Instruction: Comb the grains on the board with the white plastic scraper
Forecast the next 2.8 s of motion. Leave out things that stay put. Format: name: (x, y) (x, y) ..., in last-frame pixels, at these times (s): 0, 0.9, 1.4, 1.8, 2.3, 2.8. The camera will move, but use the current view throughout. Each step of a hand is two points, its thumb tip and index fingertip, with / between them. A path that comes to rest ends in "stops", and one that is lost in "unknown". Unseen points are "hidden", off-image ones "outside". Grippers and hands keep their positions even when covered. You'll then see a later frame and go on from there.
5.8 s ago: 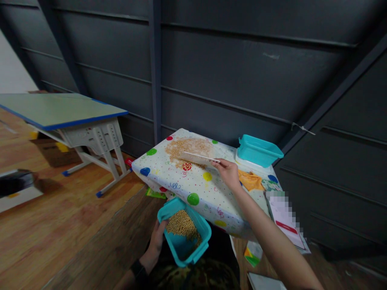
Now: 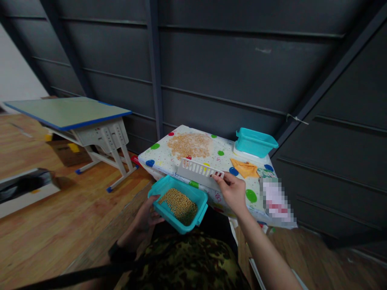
white slotted plastic scraper: (198, 173) (201, 168) (195, 171) (203, 161) (197, 162) (199, 165)
right hand: (214, 174)/(216, 183) (215, 170)/(214, 176) (211, 174)/(214, 184) (214, 163)/(215, 170) (209, 164)/(214, 175) (211, 168)/(210, 172)

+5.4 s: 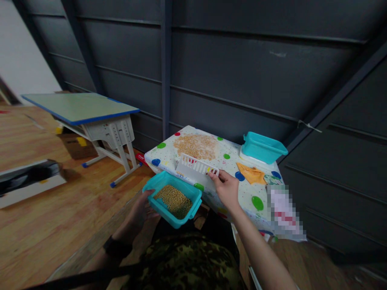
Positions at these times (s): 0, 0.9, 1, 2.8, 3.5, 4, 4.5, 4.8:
white slotted plastic scraper: (197, 168) (204, 160) (204, 161) (200, 158) (198, 161) (198, 161) (197, 165) (197, 158)
right hand: (210, 172)/(210, 179) (216, 164)/(217, 171) (216, 164)/(216, 172) (211, 159)/(212, 167) (211, 165)/(210, 171) (210, 165)/(210, 170) (211, 168)/(210, 172) (209, 160)/(209, 166)

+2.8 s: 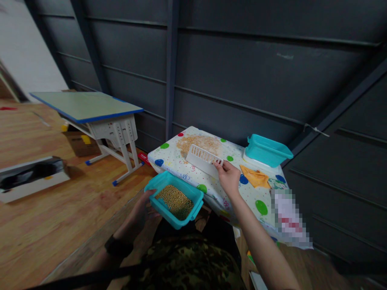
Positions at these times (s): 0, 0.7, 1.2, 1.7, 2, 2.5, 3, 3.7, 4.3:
white slotted plastic scraper: (204, 160) (202, 163) (202, 163) (201, 167) (201, 159) (199, 162) (197, 171) (211, 158) (208, 160)
right hand: (215, 161)/(215, 169) (215, 167)/(214, 173) (214, 167)/(214, 172) (215, 170)/(213, 174) (213, 162)/(213, 168) (211, 165)/(214, 173) (213, 171)/(213, 176) (222, 159)/(221, 164) (219, 161)/(218, 164)

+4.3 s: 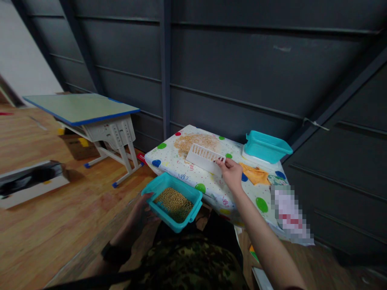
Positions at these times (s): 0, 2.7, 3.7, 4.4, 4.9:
white slotted plastic scraper: (206, 159) (212, 151) (197, 152) (214, 148) (212, 150)
teal plastic tub with soybeans: (172, 201) (184, 211) (190, 220) stops
pile of small tan grains: (195, 145) (195, 145) (206, 143) (203, 147) (201, 147)
left hand: (153, 195)/(154, 196) (166, 201)/(166, 201) (175, 204)/(177, 206) stops
right hand: (217, 159)/(216, 163) (222, 148)/(222, 151) (205, 157)/(207, 152) (224, 151)/(224, 150) (223, 152)/(223, 151)

